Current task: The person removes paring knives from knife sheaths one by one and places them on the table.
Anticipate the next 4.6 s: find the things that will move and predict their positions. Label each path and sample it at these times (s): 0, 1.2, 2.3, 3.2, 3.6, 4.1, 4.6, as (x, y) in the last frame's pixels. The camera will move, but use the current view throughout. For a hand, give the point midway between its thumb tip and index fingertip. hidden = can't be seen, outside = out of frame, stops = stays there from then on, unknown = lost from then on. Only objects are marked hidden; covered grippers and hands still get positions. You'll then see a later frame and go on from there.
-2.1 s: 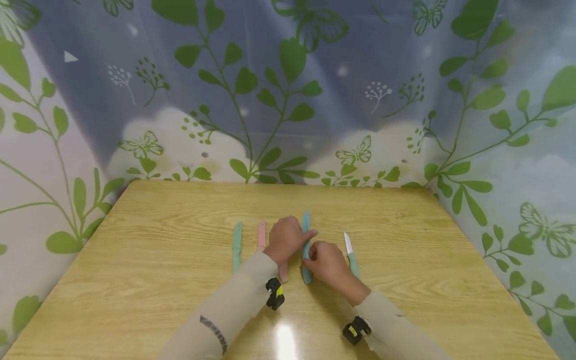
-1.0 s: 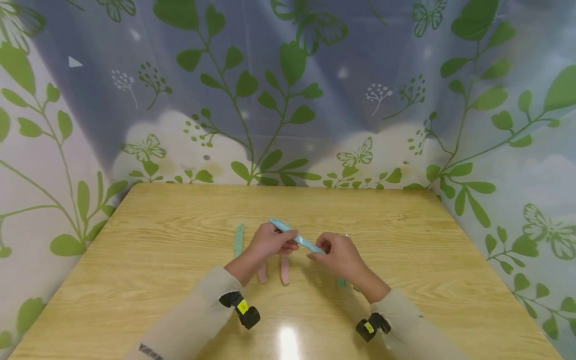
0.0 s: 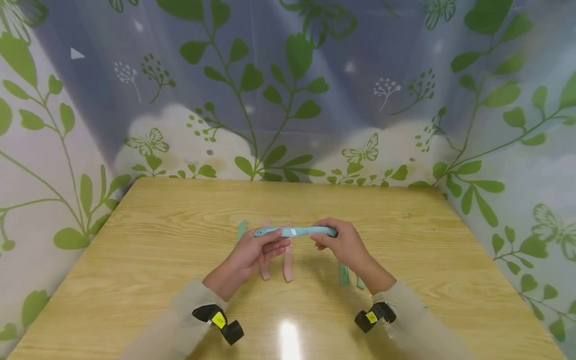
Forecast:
left hand: (283, 228) (271, 221) (270, 229) (266, 233) stops

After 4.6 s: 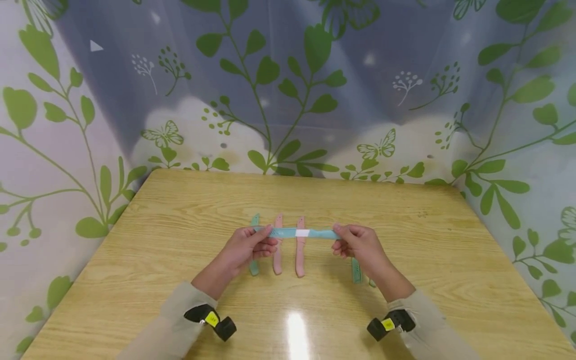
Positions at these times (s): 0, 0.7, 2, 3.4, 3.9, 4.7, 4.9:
blue-handled paring knife: (318, 234) (313, 242) (316, 241) (319, 242) (321, 241) (332, 232) (338, 230)
right hand: (332, 230) (320, 241) (324, 238) (324, 239) (327, 237) (339, 229) (344, 227)

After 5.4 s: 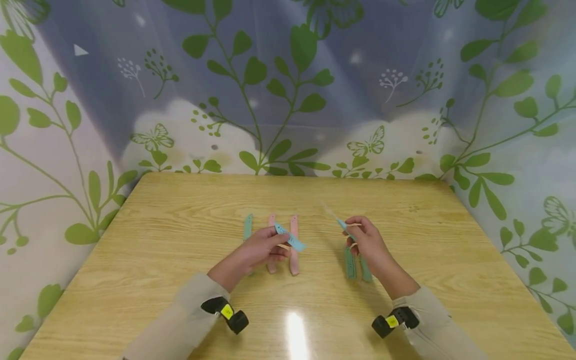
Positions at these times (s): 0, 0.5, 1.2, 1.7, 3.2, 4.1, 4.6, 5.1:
blue-handled paring knife: (342, 224) (349, 225) (346, 229) (345, 231) (339, 244) (336, 250) stops
blue knife sheath: (291, 238) (302, 241) (308, 239) (314, 244) (321, 254) (316, 256) stops
left hand: (291, 235) (301, 238) (306, 233) (308, 240) (318, 250) (312, 247) stops
right hand: (344, 221) (345, 222) (342, 225) (340, 228) (333, 242) (330, 246) (331, 249) (328, 251)

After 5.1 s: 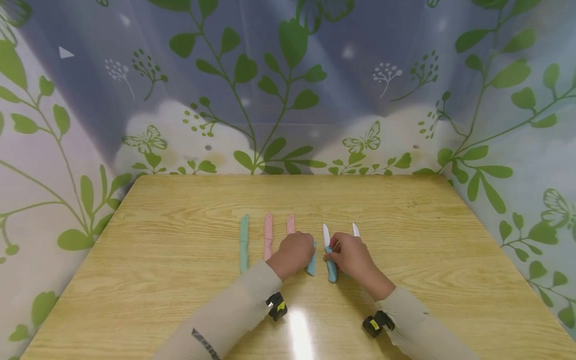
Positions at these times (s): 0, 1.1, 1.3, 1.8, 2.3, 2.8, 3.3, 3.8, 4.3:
blue-handled paring knife: (329, 253) (328, 251) (326, 251) (321, 245) stops
pink-handled paring knife: (289, 266) (289, 266) (289, 266) (289, 266) (281, 255) (283, 256) (288, 258) stops
left hand: (308, 247) (309, 249) (308, 249) (293, 238) (285, 238) stops
right hand: (325, 250) (327, 247) (326, 246) (309, 249) (292, 251) (289, 255) stops

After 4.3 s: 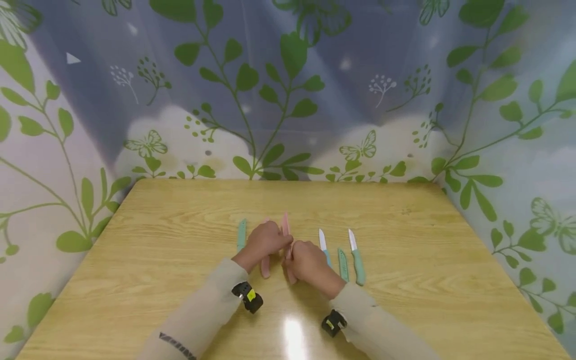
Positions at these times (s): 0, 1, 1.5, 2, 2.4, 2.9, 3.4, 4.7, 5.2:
pink-handled paring knife: (289, 259) (286, 252) (286, 250) (283, 251) (284, 252) (285, 253) (292, 246) (297, 238) (296, 238)
pink knife sheath: (286, 227) (284, 220) (286, 219) (283, 219) (282, 219) (279, 220) (269, 223) (271, 235) (267, 236)
left hand: (283, 239) (286, 231) (287, 221) (288, 222) (288, 221) (286, 221) (277, 224) (266, 230) (264, 229)
right hand: (288, 262) (286, 256) (283, 256) (279, 256) (277, 255) (281, 253) (291, 245) (306, 233) (305, 235)

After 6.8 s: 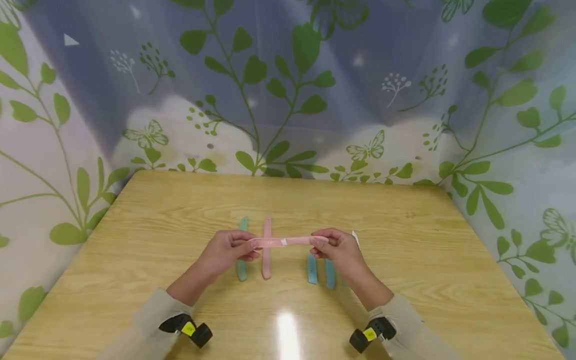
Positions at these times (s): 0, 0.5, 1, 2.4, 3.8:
pink knife sheath: (265, 242) (263, 245) (260, 244) (251, 243) (240, 242)
left hand: (261, 239) (258, 240) (256, 240) (248, 240) (236, 238)
right hand: (311, 235) (310, 239) (309, 242) (297, 248) (308, 244)

